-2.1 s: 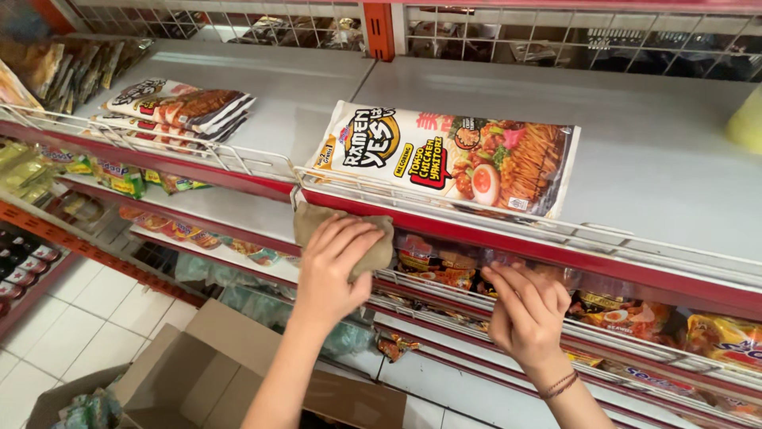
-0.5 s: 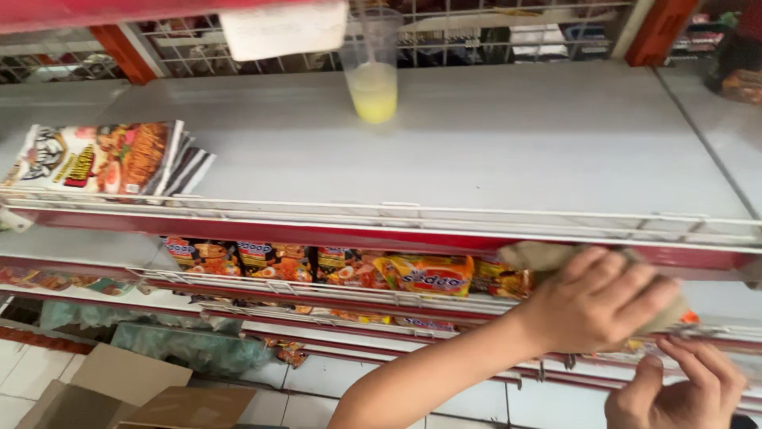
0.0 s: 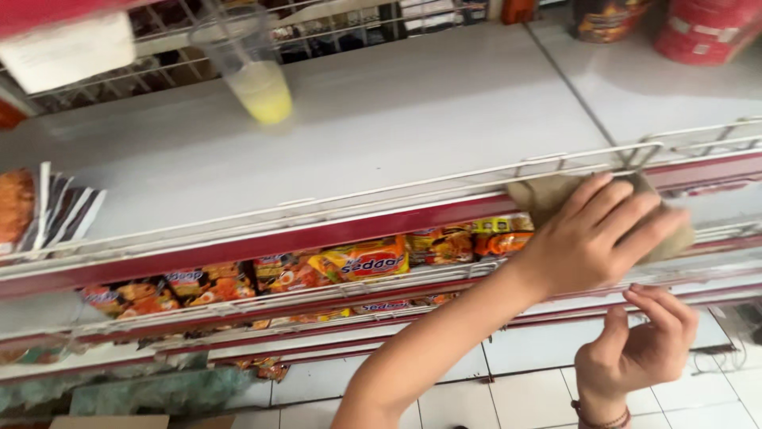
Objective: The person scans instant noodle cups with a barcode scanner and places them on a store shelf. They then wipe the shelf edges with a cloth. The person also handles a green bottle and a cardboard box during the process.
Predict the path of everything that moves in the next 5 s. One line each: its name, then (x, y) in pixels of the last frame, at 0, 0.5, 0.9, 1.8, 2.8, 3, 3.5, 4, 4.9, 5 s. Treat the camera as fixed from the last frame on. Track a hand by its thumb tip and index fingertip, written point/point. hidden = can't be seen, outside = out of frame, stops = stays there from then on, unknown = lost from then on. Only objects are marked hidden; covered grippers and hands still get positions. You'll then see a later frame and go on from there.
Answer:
olive-brown cleaning cloth: (599, 212) (464, 212) (549, 206) (103, 283) (160, 329) (135, 337) (287, 314) (316, 318) (529, 292) (528, 292)
left hand: (665, 235)/(693, 208) (501, 217)/(532, 194) (567, 220)/(600, 192) (145, 292)/(104, 268) (192, 337)/(153, 317) (166, 345)/(125, 328) (305, 332)/(306, 320) (323, 337)/(337, 323) (529, 324)/(555, 305) (531, 323)/(553, 304)
right hand: (615, 305)/(629, 298) (582, 291)/(589, 279) (565, 275)/(569, 262) (196, 326)/(170, 311) (233, 363)/(220, 348) (255, 360)/(240, 345) (305, 358)/(293, 341) (367, 372)/(357, 355) (539, 387)/(534, 369) (543, 389)/(539, 370)

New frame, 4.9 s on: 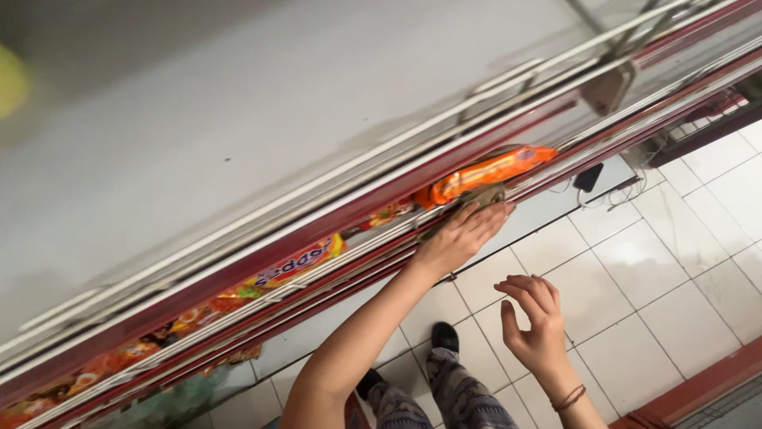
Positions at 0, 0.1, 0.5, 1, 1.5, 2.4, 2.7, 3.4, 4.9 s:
olive-brown cleaning cloth: (479, 203) (477, 203) (425, 230) (286, 287) (84, 387) (82, 400) outside outside (414, 252)
left hand: (483, 235)/(507, 209) (485, 233)/(504, 208) (433, 250)/(448, 229) (309, 304)/(316, 282) (99, 406)/(122, 371) (116, 416)/(102, 386) outside/(20, 410) outside/(34, 416) (440, 264)/(433, 230)
right hand: (506, 302)/(499, 288) (510, 301)/(503, 286) (466, 291)/(455, 278) (307, 338)/(286, 333) (174, 408)/(148, 406) (180, 398)/(154, 387) (175, 395)/(133, 379) (180, 394)/(139, 378) (492, 291)/(486, 277)

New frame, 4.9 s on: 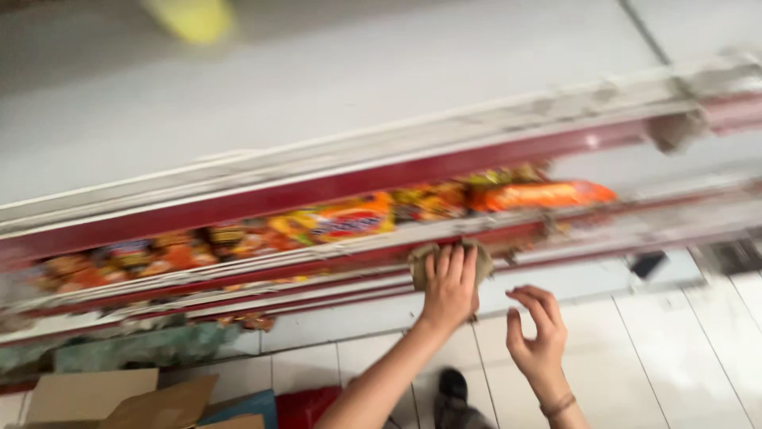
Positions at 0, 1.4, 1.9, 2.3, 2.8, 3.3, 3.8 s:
olive-brown cleaning cloth: (450, 265) (411, 232) (263, 266) (121, 296) (66, 371) outside outside
left hand: (471, 282)/(472, 248) (424, 252)/(448, 234) (275, 282)/(301, 267) (143, 317)/(169, 285) (90, 395)/(51, 382) outside outside
right hand: (515, 312)/(513, 296) (470, 299)/(460, 286) (322, 304)/(310, 295) (203, 345)/(187, 340) (151, 373)/(132, 373) outside outside

